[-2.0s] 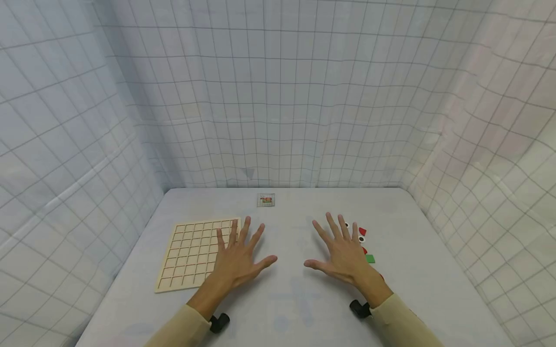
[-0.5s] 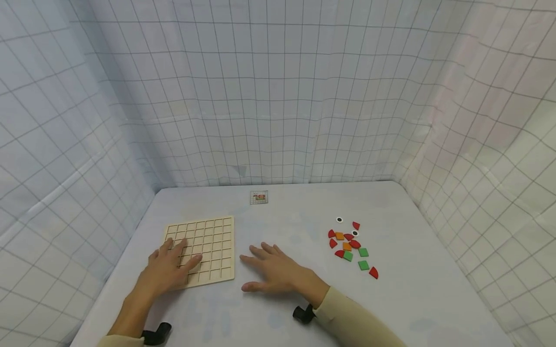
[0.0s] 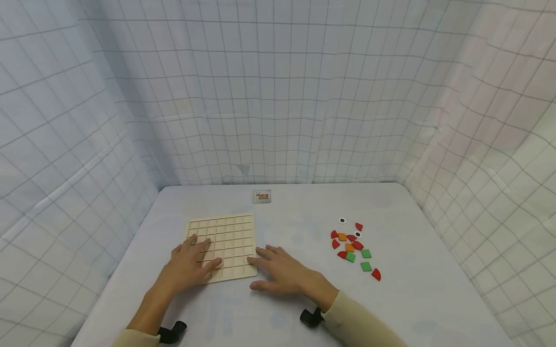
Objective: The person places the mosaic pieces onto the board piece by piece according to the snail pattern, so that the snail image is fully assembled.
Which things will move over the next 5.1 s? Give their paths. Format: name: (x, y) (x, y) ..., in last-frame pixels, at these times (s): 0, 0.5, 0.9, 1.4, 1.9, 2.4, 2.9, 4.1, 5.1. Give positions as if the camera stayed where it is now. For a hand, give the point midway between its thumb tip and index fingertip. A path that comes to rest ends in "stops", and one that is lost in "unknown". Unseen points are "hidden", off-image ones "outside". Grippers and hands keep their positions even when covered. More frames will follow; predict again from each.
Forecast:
wooden grid mosaic board: (219, 249) (245, 247) (268, 248) (284, 247) stops
white eye tile with black dot: (358, 234) (358, 234) (358, 234) (358, 234) (358, 233) (358, 232) (362, 231) (350, 224) (288, 225)
left hand: (207, 250) (233, 258) (254, 261) (268, 264) (263, 264) stops
right hand: (241, 272) (265, 268) (289, 262) (312, 254) (340, 239) (346, 232) (350, 233) (337, 226) (276, 226)

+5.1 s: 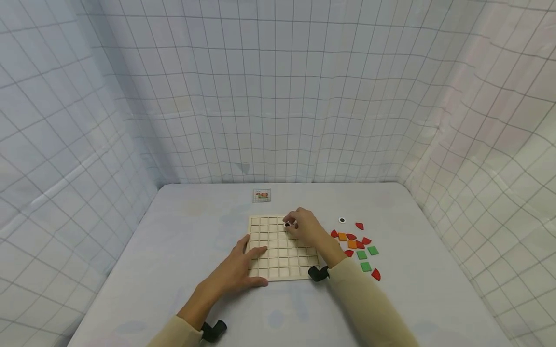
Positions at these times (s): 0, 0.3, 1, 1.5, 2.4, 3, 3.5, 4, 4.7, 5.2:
white eye tile with black dot: (288, 225) (275, 227) (267, 228) stops
right hand: (276, 225) (264, 228) (255, 228) (253, 228) (257, 224) (302, 218) (324, 217) (330, 217) stops

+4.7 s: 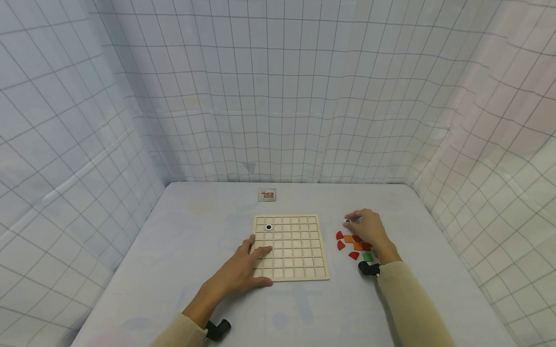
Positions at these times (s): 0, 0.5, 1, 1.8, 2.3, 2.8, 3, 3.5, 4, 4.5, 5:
white eye tile with black dot: (348, 221) (347, 221) (342, 218) (314, 220) (296, 225) (284, 227) (282, 227) stops
right hand: (336, 221) (335, 222) (330, 219) (302, 220) (284, 227) (271, 229) stops

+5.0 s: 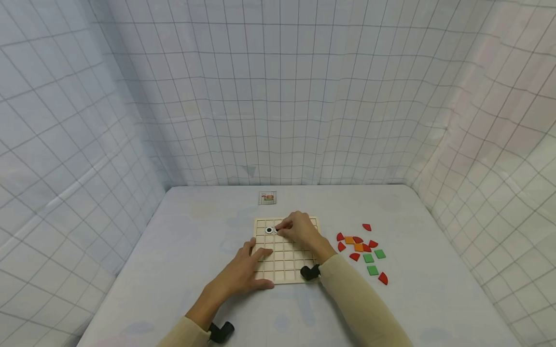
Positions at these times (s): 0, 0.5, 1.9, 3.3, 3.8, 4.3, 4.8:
right hand: (268, 231) (267, 232) (287, 236) (329, 237) (329, 239) (329, 240) (325, 236)

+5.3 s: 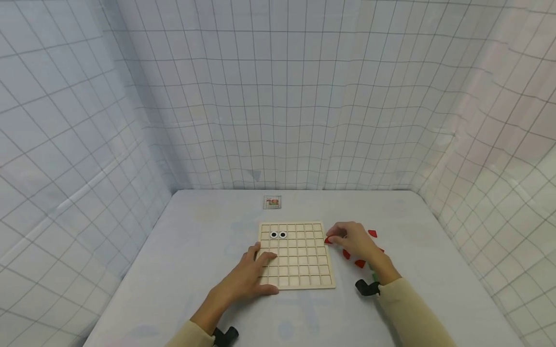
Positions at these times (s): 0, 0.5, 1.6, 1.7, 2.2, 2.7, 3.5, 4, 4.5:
red quarter-circle tile: (328, 240) (312, 239) (279, 242) (277, 242) stops
right hand: (319, 238) (302, 237) (270, 239) (269, 239) (265, 241) (265, 243) (269, 249) (282, 250) (303, 249)

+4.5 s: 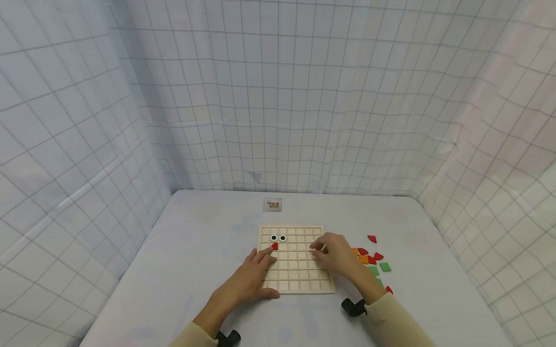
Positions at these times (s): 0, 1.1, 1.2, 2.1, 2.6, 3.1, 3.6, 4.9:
red quarter-circle tile: hidden (345, 256) (345, 256) (345, 256) (346, 254) (346, 254) (341, 249) (305, 245)
right hand: (304, 252) (334, 260) (334, 261) (334, 260) (335, 257) (336, 255) (330, 251) (293, 244)

